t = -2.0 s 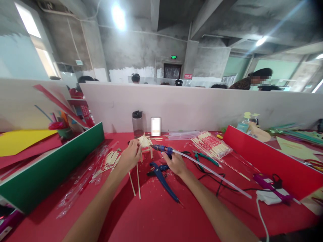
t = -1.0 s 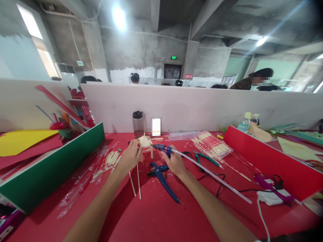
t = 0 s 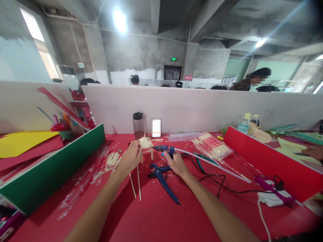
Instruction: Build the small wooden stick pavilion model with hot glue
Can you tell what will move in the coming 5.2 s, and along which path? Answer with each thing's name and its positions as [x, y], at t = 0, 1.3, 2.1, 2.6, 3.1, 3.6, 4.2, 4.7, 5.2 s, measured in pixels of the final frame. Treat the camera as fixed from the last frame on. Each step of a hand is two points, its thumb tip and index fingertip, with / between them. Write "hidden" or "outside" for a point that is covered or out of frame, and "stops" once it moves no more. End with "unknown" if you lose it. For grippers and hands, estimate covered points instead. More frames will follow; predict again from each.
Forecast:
blue hot glue gun: [166, 149] [171, 144] [166, 145] [173, 145] stops
right hand: [166, 152]/[165, 157] [175, 148]/[176, 146] [164, 148]/[168, 146] [151, 148]/[154, 150] [161, 145]/[162, 147] [181, 142]/[179, 141] [156, 140]/[148, 133] [149, 139]/[148, 138] [150, 140]/[148, 138]

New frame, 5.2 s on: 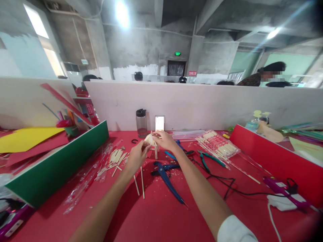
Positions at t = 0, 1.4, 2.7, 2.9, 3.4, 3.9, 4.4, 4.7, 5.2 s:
left hand: [149, 146]/[149, 148] [156, 146]/[154, 151] [156, 146]/[156, 150] [156, 145]/[156, 150] [156, 145]/[156, 152] [156, 145]/[156, 152] [155, 145]/[156, 152] [156, 146]/[156, 152] [157, 149]/[156, 155]
right hand: [153, 137]/[151, 135] [154, 146]/[153, 145] [155, 138]/[150, 134] [156, 138]/[150, 134] [156, 139]/[150, 134] [156, 139]/[150, 134] [155, 139]/[150, 134] [155, 141]/[150, 133] [154, 144]/[150, 133]

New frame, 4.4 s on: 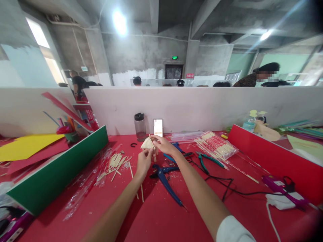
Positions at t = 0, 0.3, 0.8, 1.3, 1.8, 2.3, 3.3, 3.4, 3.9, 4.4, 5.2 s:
wooden stick pavilion model: [148, 145] [148, 145] [148, 145] [149, 146] [150, 146] [150, 147] [151, 146] [150, 146] [152, 145] [156, 144] [153, 146]
left hand: [154, 148]/[155, 155] [154, 149]/[154, 155] [156, 152]/[155, 158] [137, 144]/[139, 147] [133, 149]/[131, 153] [136, 155]/[135, 157] [148, 154]/[146, 146] [149, 153]/[147, 148] [149, 153]/[146, 154] [151, 153]/[150, 155] [150, 154]/[150, 156]
right hand: [154, 142]/[148, 137] [153, 145]/[148, 137] [152, 147]/[149, 136] [152, 147]/[148, 136] [154, 143]/[150, 137] [153, 145]/[150, 137] [152, 144]/[150, 137] [153, 142]/[150, 136] [151, 144]/[150, 137] [158, 139]/[156, 136] [154, 141]/[153, 138]

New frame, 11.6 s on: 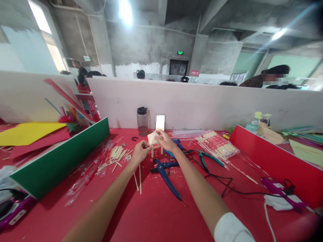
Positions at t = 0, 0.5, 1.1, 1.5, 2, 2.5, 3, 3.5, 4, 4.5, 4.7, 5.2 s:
short wooden stick: [151, 143] [149, 144] [148, 145] [148, 148] [160, 147] [164, 150] [163, 148] [161, 151] [157, 153] [149, 156] stops
left hand: [152, 147]/[148, 148] [146, 150]/[146, 148] [142, 154]/[147, 154] [141, 153]/[145, 154] [151, 154]/[154, 154] [160, 152]/[156, 149] [145, 153]/[145, 156] [132, 152]/[133, 153] [158, 153]/[158, 157] [151, 159]/[147, 160] [150, 159]/[145, 160] [152, 157]/[146, 159]
right hand: [155, 136]/[154, 132] [156, 135]/[154, 132] [155, 136]/[154, 133] [155, 135]/[154, 131] [158, 151]/[156, 148] [163, 151]/[164, 150] [161, 152]/[162, 152] [159, 155]/[158, 154] [156, 157]/[160, 156] [164, 160]/[166, 161] [181, 151]/[180, 152] [179, 155]/[175, 155]

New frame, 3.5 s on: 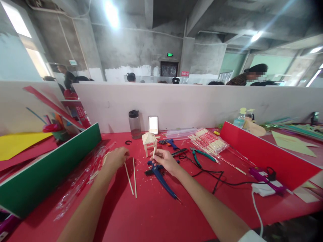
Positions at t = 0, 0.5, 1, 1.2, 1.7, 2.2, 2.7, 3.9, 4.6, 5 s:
blue hot glue gun: [169, 142] [169, 142] [169, 142] [169, 142] [169, 142] [169, 141] [177, 130] [172, 145] stops
short wooden stick: [154, 153] [151, 155] [143, 159] [141, 159] [142, 158] [144, 158] [146, 155] [151, 153] stops
left hand: [126, 157]/[127, 158] [151, 155]/[151, 159] [145, 161]/[141, 163] [143, 162]/[139, 163] [146, 160]/[140, 162] [147, 159]/[142, 162] [149, 156]/[146, 160] [152, 153]/[149, 158] stops
right hand: [153, 157]/[151, 156] [150, 159]/[153, 158] [158, 162]/[160, 162] [175, 151]/[173, 152] [173, 155]/[169, 155] [170, 144]/[174, 142] [180, 137]/[178, 136] [171, 148]/[173, 157] [172, 148]/[178, 158] [171, 147]/[178, 157]

